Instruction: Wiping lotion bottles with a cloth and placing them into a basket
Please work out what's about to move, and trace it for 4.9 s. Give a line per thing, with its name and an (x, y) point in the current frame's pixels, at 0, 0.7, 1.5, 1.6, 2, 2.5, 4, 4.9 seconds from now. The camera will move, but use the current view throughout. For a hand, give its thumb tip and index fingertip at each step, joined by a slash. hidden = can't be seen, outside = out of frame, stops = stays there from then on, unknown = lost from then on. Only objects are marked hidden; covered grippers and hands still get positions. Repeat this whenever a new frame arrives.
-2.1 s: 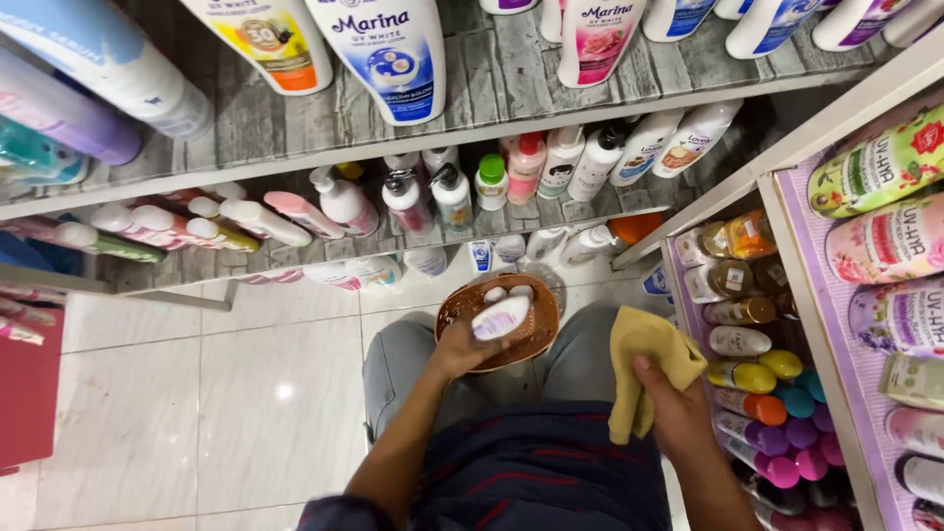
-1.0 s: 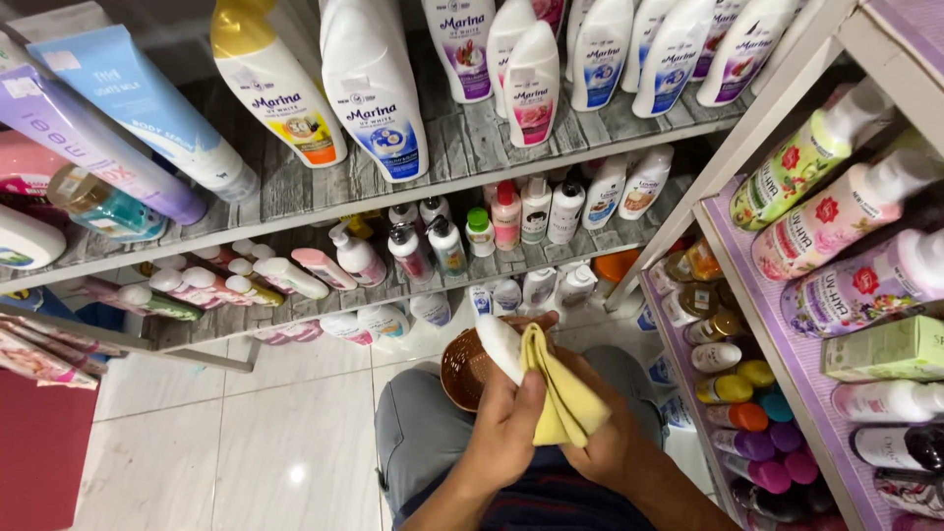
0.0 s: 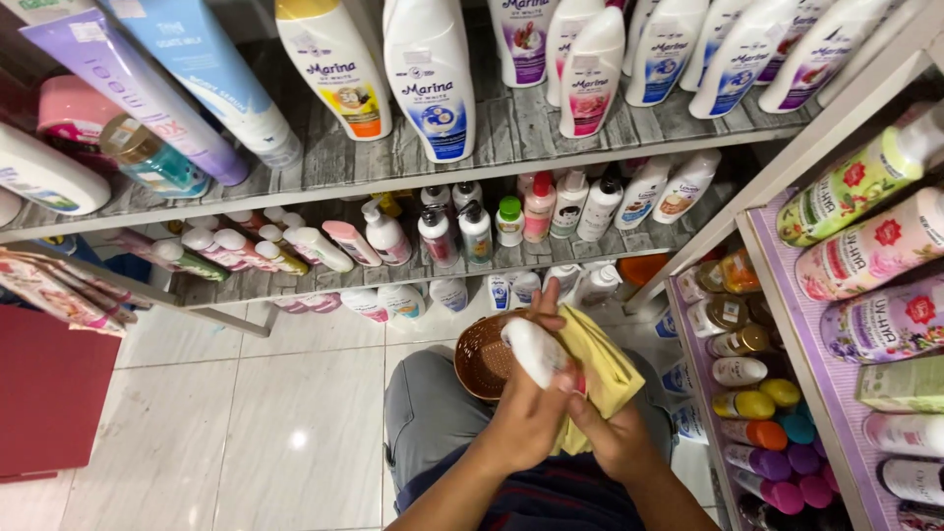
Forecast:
yellow cloth: (599, 369) (592, 377) (592, 356) (593, 349) (598, 356) (590, 352) (578, 362) (577, 377)
small white lotion bottle with pink label: (540, 354) (544, 370) (544, 352) (542, 351) (540, 342) (540, 346) (537, 390) (531, 360)
left hand: (570, 372)/(566, 322) (571, 378)/(557, 348) (552, 361)/(533, 332) (548, 359)/(532, 326) (548, 350)/(536, 336) (551, 358)/(541, 326) (537, 380)/(539, 369) (526, 376)/(525, 337)
right hand: (574, 406)/(568, 360) (576, 379)/(562, 353) (560, 391)/(558, 353) (561, 385)/(559, 346) (547, 382)/(563, 344) (544, 379)/(560, 358) (568, 380)/(568, 349) (537, 396)/(537, 356)

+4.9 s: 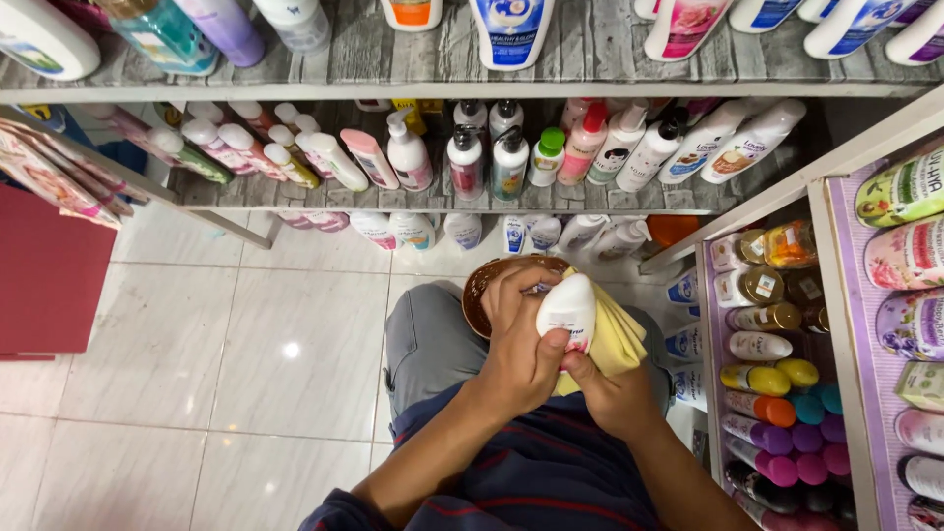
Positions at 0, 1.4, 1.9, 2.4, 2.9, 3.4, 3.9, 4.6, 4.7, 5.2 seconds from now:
yellow cloth: (611, 339) (624, 324) (605, 379) (604, 369) (595, 364) (612, 330) (618, 326) (638, 307) (633, 316) (625, 357)
small white lotion bottle with pink label: (566, 314) (586, 313) (599, 318) (594, 309) (585, 304) (576, 306) (585, 307) (592, 338) (591, 323) (615, 277)
left hand: (567, 331)/(565, 289) (597, 333)/(601, 302) (624, 339)/(632, 310) (605, 331)/(605, 283) (592, 326)/(591, 282) (578, 322)/(577, 323) (587, 320)/(578, 292) (591, 324)/(598, 328) (588, 313)/(592, 314) (620, 297)/(599, 281)
right hand: (564, 352)/(569, 311) (592, 346)/(590, 320) (597, 344)/(589, 338) (587, 344)/(578, 327) (577, 344)/(573, 325) (576, 350)/(582, 327) (583, 345)/(588, 330) (607, 340)/(610, 331) (595, 354)/(604, 338) (607, 329)/(606, 314)

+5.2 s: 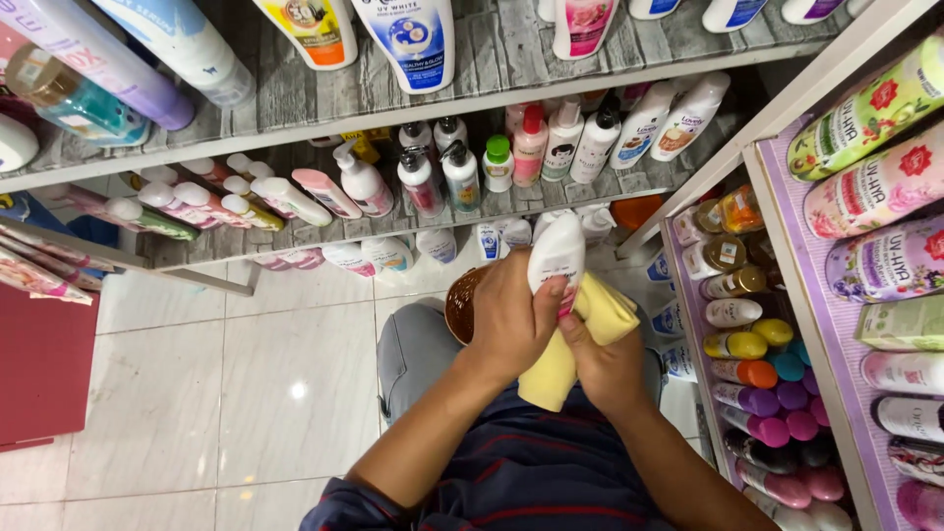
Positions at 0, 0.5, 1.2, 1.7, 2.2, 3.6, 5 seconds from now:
yellow cloth: (583, 336) (568, 349) (573, 347) (571, 348) (573, 346) (621, 320) (600, 286)
small white lotion bottle with pink label: (556, 263) (544, 13) outside outside outside hidden outside
small white lotion bottle with blue label: (506, 279) (506, 279) (506, 279) (506, 279) (506, 279) hidden (514, 312)
left hand: (562, 280)/(546, 268) (555, 45)/outside (513, 40)/outside (549, 93)/(521, 38) (554, 82)/(543, 40) (508, 245)/(505, 247) (496, 280)/(488, 265)
right hand: (560, 313)/(560, 299) (571, 342)/(566, 319) (575, 340)/(569, 320) (574, 340)/(568, 319) (576, 338)/(570, 319) (632, 316)/(639, 296) (579, 306)/(585, 289)

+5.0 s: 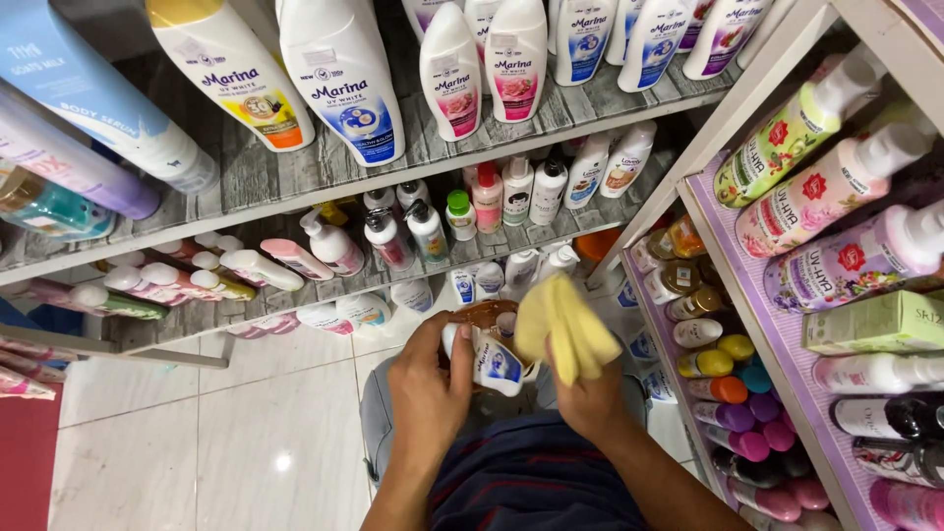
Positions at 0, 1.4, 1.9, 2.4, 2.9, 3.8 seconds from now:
yellow cloth: (565, 324) (559, 402) (583, 381) (589, 377) (592, 378) (595, 354)
small white lotion bottle with blue label: (487, 358) (524, 358) (591, 304) (601, 78) (601, 62) (612, 63)
left hand: (463, 332)/(455, 317) (509, 334)/(505, 309) (601, 317)/(588, 265) (606, 50)/outside (600, 22)/outside outside
right hand: (548, 346)/(552, 328) (532, 407)/(526, 367) (580, 355)/(565, 343) (583, 369)/(576, 351) (588, 371)/(584, 345) (594, 349)/(590, 330)

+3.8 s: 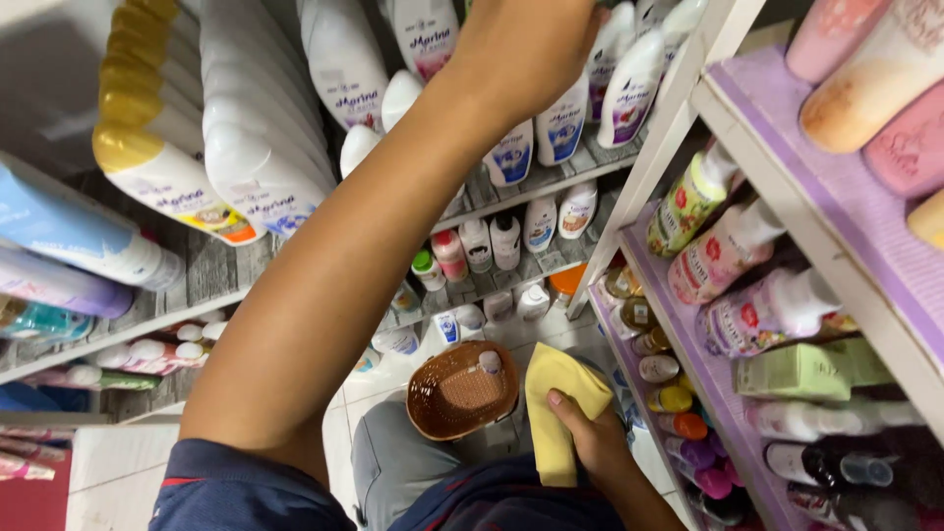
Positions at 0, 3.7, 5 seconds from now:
yellow cloth: (561, 404) (613, 380) (609, 374)
left hand: (596, 18)/(587, 3) (733, 75)/(757, 37) (659, 60)/(670, 25)
right hand: (558, 400)/(556, 379) (612, 377)/(614, 371) (608, 370)/(608, 363)

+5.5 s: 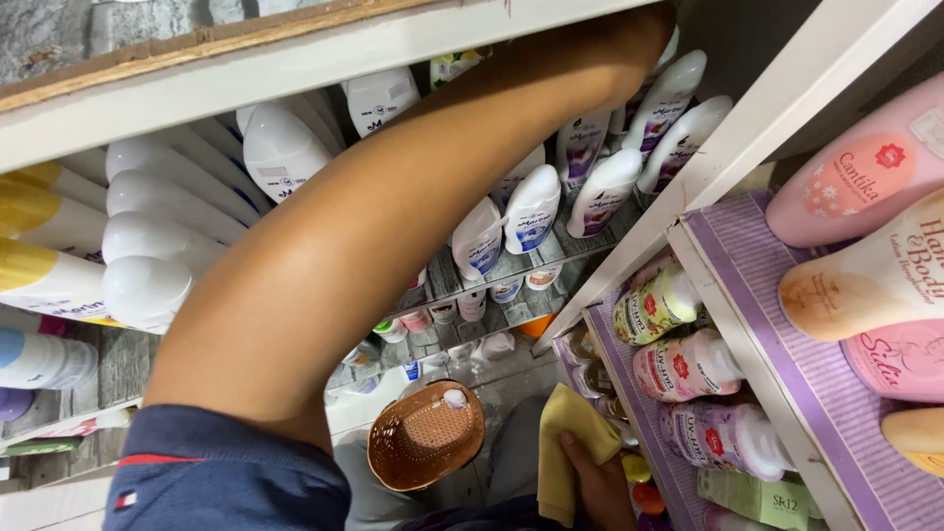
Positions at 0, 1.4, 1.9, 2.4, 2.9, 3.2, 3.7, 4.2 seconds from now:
yellow cloth: (571, 442) (568, 444) (565, 449) (560, 454) stops
small white lotion bottle with blue label: (531, 211) (531, 211) (531, 211) (531, 211) (559, 222) (577, 217) (588, 199) (588, 199)
small white lotion bottle with purple label: (605, 193) (612, 181) (615, 178) (636, 175) stops
left hand: (630, 90)/(648, 84) (641, 115)/(660, 108) (685, 78)/(685, 87) (566, 197)/(583, 150) (584, 144)/(598, 140) (603, 134)/(625, 126) (604, 148)/(602, 127) (551, 128)/(566, 123)
right hand: (570, 440)/(571, 429) (567, 442)/(569, 432) (563, 446)/(565, 433) (559, 454)/(561, 438) stops

